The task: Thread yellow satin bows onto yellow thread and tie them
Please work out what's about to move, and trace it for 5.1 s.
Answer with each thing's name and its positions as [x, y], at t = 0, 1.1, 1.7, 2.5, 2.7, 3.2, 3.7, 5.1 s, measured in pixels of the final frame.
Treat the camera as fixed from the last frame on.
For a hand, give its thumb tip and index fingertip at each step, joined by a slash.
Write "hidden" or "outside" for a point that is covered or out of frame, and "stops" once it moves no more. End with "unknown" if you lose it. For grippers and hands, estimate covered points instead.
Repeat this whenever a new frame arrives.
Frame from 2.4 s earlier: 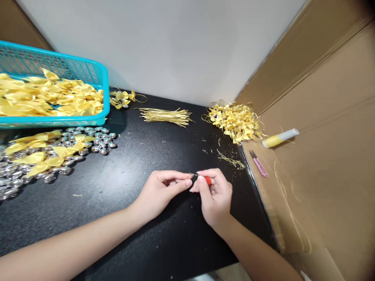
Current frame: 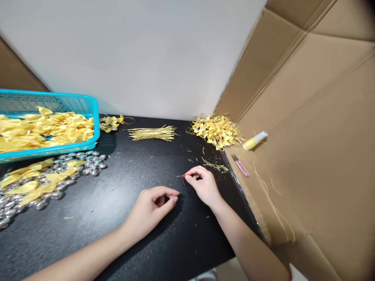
yellow thread spool: [255, 140] [254, 142] [193, 123] [191, 140] [190, 161] [167, 125] [184, 153] [109, 105]
left hand: [177, 199]/[180, 199] [179, 205]/[181, 209] [184, 141]/[180, 124] [170, 162]/[171, 133] [168, 174]/[170, 149] [150, 136]/[148, 131] [160, 165]/[159, 146] [78, 98]/[86, 112]
right hand: [186, 176]/[186, 178] [259, 137]/[260, 134] [211, 97]/[211, 106] [174, 153]/[179, 154] [195, 125]/[197, 131] [193, 167]/[197, 174] [188, 140]/[204, 144] [260, 90]/[255, 125]

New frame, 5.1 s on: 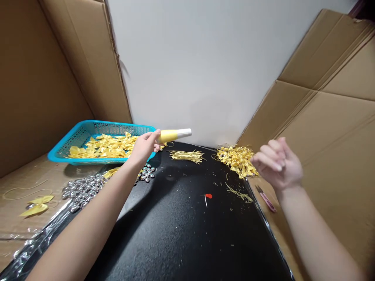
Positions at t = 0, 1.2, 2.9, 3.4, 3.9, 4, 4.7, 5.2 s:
yellow thread spool: [174, 135] [169, 129] [132, 136] [118, 125] [100, 110] [112, 108] [197, 146] [192, 168]
length of yellow thread: hidden [215, 127] hidden hidden [208, 175] [207, 185] [216, 197] [216, 201]
left hand: [161, 131]/[161, 138] [154, 127]/[160, 135] [116, 123]/[116, 130] unknown
right hand: [276, 135]/[276, 158] [276, 143]/[268, 150] unknown

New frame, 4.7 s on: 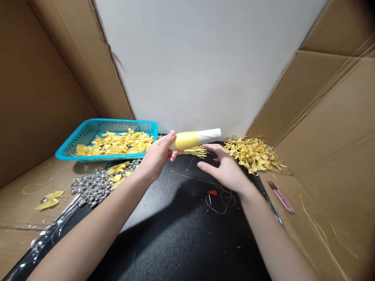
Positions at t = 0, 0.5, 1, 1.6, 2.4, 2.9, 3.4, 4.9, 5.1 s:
yellow thread spool: [195, 139] [189, 165] [176, 133] [139, 116] [130, 138] [156, 145] [146, 120] [198, 140] [198, 141]
length of yellow thread: [218, 197] [219, 200] [222, 194] [220, 194] [223, 195] [223, 194] [223, 193] [228, 189] [229, 189]
left hand: [177, 130]/[182, 143] [182, 140]/[183, 154] [164, 129]/[167, 139] [137, 118]/[143, 129] [128, 116]/[138, 127] [145, 126]/[145, 135] [136, 118]/[132, 121] [184, 138]/[179, 148] [188, 143]/[179, 148]
right hand: [199, 163]/[201, 149] [205, 155]/[213, 169] [220, 151]/[224, 167] [237, 137]/[242, 152] [289, 138]/[285, 144] unknown

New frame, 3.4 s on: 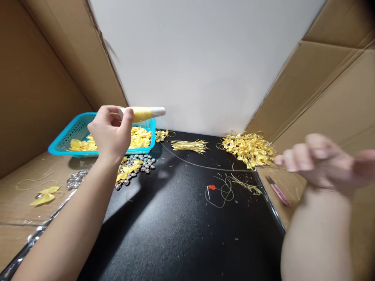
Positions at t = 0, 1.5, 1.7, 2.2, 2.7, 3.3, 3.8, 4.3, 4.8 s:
yellow thread spool: [142, 114] [197, 134] [197, 135] [176, 143] [183, 159] stops
pink thread snips: [278, 191] [278, 191] [278, 191] [278, 191] [278, 191] [278, 191] [274, 183] [274, 178] [203, 170]
length of yellow thread: [221, 188] [227, 184] [228, 184] [224, 193] [226, 193] [201, 176] [224, 198] [223, 200] [220, 202]
left hand: [132, 112]/[127, 115] [182, 132]/[177, 143] [186, 137]/[177, 143] [184, 154]/[184, 143] [183, 172]/[188, 163] [201, 174]/[202, 192] [194, 200]/[185, 215] [196, 203]/[188, 218] [198, 204]/[192, 221]
right hand: [317, 134]/[288, 157] [176, 164]/[179, 155] [183, 159]/[184, 164] [218, 144]/[229, 158] [234, 159]/[245, 168] [209, 191]/[219, 207] [272, 184]/[278, 187] [278, 180]/[278, 186] [203, 163]/[208, 178]

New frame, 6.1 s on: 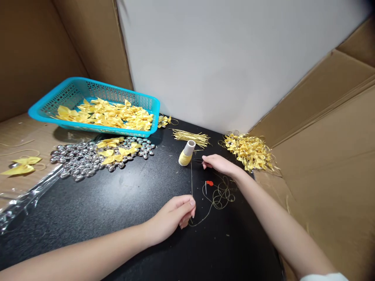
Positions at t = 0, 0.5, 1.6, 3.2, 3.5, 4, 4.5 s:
yellow thread spool: [187, 154] [187, 154] [187, 154] [291, 177] [297, 183] stops
pink thread snips: [200, 161] [198, 159] [268, 176] [267, 193] stops
length of yellow thread: [219, 197] [219, 197] [223, 196] [224, 198] [227, 206] [282, 279] outside
left hand: [197, 201]/[191, 218] [198, 201]/[191, 217] [198, 202]/[191, 219] [197, 205]/[188, 219] [198, 189]/[189, 203] unknown
right hand: [201, 156]/[205, 169] [198, 157]/[203, 168] [273, 184]/[270, 183] [295, 170]/[299, 167] [287, 171]/[292, 162] [321, 200]/[277, 194] unknown

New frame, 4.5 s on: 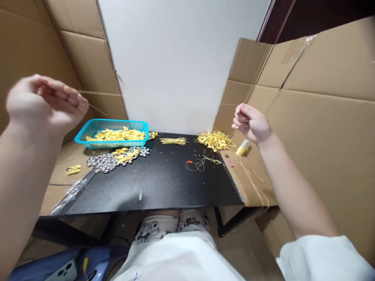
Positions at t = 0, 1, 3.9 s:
length of yellow thread: [199, 162] [198, 136] [152, 192]
left hand: [50, 81]/[38, 90] [113, 160]/[103, 167] [154, 88]/[134, 82]
right hand: [237, 105]/[239, 114] [263, 71]/[266, 80] [201, 159]/[200, 152]

